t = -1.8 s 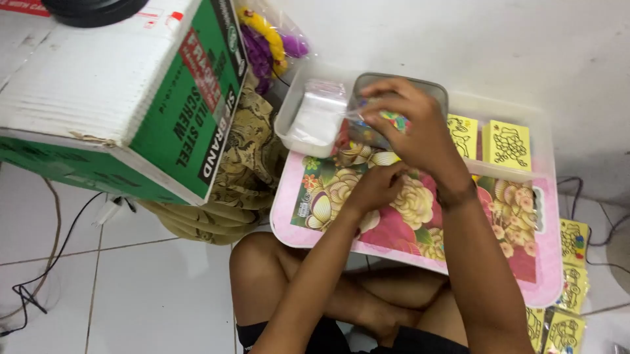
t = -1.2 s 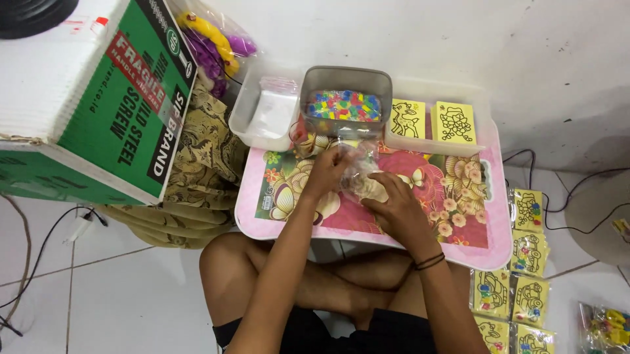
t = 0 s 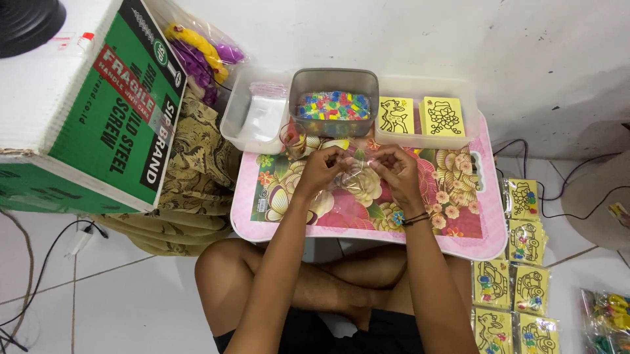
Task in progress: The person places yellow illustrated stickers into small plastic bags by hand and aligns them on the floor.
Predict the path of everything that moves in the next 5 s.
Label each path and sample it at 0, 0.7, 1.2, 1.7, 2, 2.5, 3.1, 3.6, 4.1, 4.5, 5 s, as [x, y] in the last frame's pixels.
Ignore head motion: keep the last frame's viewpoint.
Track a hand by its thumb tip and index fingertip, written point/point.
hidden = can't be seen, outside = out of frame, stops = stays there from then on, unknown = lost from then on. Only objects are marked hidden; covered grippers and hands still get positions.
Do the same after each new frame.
yellow deer sticker card: [396, 116] [396, 116] [396, 116] [396, 116] [396, 116] [396, 116] [396, 116] [396, 116] [392, 112] [394, 108] [416, 107]
right hand: [370, 164]/[374, 155] [379, 152]/[377, 163] [383, 149]/[380, 164] [385, 150]/[382, 145] [382, 153]/[383, 146] [385, 151]/[386, 142] [402, 147]/[407, 139] [411, 135]/[414, 124] [395, 127]/[414, 118] [405, 122]/[416, 113] [423, 115]/[435, 106]

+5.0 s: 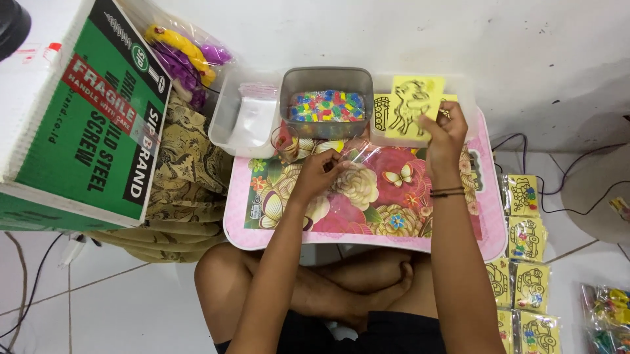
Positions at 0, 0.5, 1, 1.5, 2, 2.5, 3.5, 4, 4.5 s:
small clear plastic bag: [356, 165] [356, 164] [354, 167] [356, 168] [359, 168] [354, 174] [352, 184] stops
yellow deer sticker card: [414, 108] [422, 144] [418, 143] [417, 138] [412, 144] [393, 156] [380, 160] [377, 160] [373, 163]
right hand: [421, 114]/[434, 105] [417, 158]/[436, 146] [408, 155]/[439, 140] [411, 147]/[456, 132] [416, 147]/[443, 139] [408, 154]/[423, 140] [397, 154]/[403, 139] [399, 155]/[397, 141] [406, 151]/[393, 144]

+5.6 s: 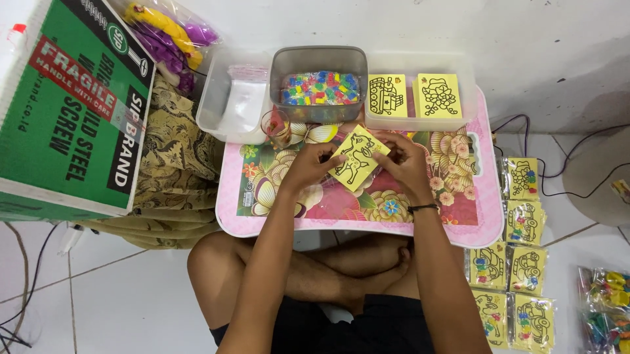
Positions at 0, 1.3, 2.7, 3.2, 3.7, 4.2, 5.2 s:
small clear plastic bag: [349, 170] [356, 172] [360, 176] [354, 180] [357, 180] [366, 165] [358, 152]
yellow deer sticker card: [358, 157] [359, 168] [359, 181] [351, 186] [356, 187] [363, 171] [357, 159]
right hand: [369, 154]/[374, 135] [377, 150]/[377, 142] [377, 156]/[369, 152] [370, 169]/[368, 160] [378, 163]/[371, 156] [391, 143]/[390, 129] [393, 139]/[388, 134]

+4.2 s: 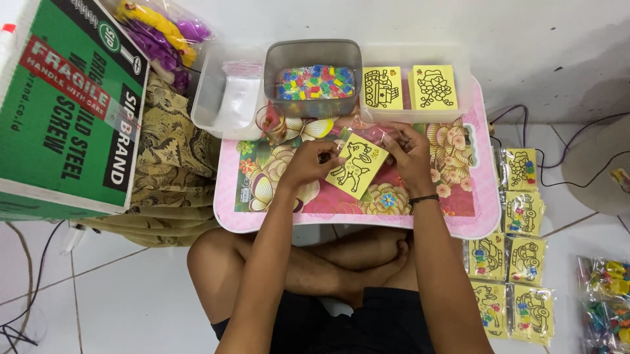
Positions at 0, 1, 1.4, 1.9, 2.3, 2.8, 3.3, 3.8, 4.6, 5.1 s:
small clear plastic bag: [360, 159] [352, 146] [347, 142] [344, 139] [344, 141] [340, 152] [334, 154] stops
yellow deer sticker card: [357, 165] [351, 154] [345, 152] [343, 149] [343, 150] [342, 155] [336, 157] stops
left hand: [343, 164]/[338, 161] [334, 154]/[328, 154] [329, 150]/[324, 158] [328, 151]/[321, 158] [330, 152]/[323, 157] [330, 153]/[324, 156] [327, 151]/[322, 155] stops
right hand: [384, 137]/[384, 123] [386, 132]/[381, 128] [385, 134]/[381, 129] [386, 126]/[387, 108] [369, 76]/[364, 63] [300, 85]/[299, 86] [278, 96]/[290, 98] [278, 80]/[294, 105] [277, 82]/[301, 104] [277, 81]/[302, 104]

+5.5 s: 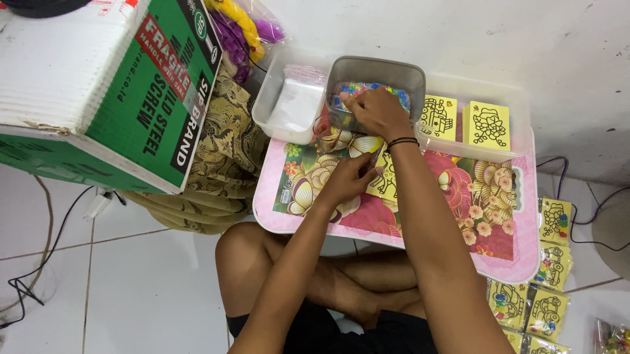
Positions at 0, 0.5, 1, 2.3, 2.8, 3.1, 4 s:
small clear plastic bag: [384, 174] [385, 174] [388, 169] [394, 182] [394, 192] stops
yellow deer sticker card: [385, 177] [386, 177] [388, 173] [384, 190] [382, 198] stops
small packet of colorful pieces: hidden hidden [378, 75] [435, 169] stops
left hand: [379, 171]/[371, 176] [379, 170]/[371, 175] [378, 170]/[370, 173] [376, 176]/[372, 183] [376, 184]/[368, 189] [378, 183]/[369, 189] [378, 179]/[375, 188]
right hand: [345, 92]/[367, 125] [359, 80]/[357, 100] [383, 82]/[382, 70] [440, 167]/[440, 156] [446, 160]/[444, 156] [443, 162]/[442, 158] [448, 164]/[451, 159]

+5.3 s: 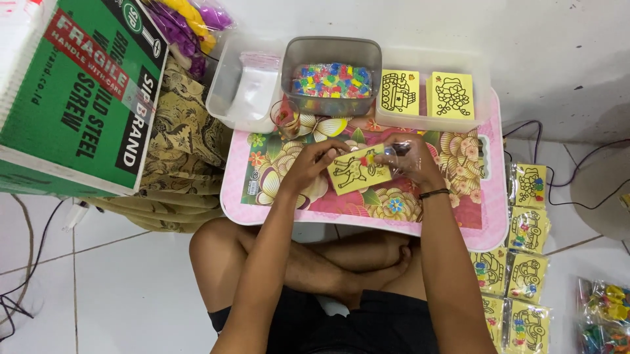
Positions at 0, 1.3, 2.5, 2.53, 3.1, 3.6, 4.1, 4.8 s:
small clear plastic bag: [371, 166] [365, 165] [371, 163] [371, 163] [370, 164] [372, 164] [370, 161] [365, 147]
yellow deer sticker card: [360, 169] [354, 164] [359, 164] [359, 164] [360, 166] [361, 166] [358, 163] [351, 150]
small packet of colorful pieces: [370, 161] [360, 160] [355, 149] [355, 149] [354, 148] [354, 149] [349, 146] [339, 137]
left hand: [338, 147]/[350, 150] [340, 162]/[337, 166] [344, 158]/[330, 172] [343, 158]/[329, 172] [343, 157]/[326, 171] [346, 157]/[325, 171] [341, 153]/[326, 169] [333, 142]/[333, 155]
right hand: [370, 159]/[379, 154] [370, 159]/[371, 152] [371, 151]/[372, 147] [370, 151]/[372, 148] [371, 144]/[375, 149] [369, 151]/[374, 153] [376, 143]/[382, 149] [419, 127]/[414, 151]

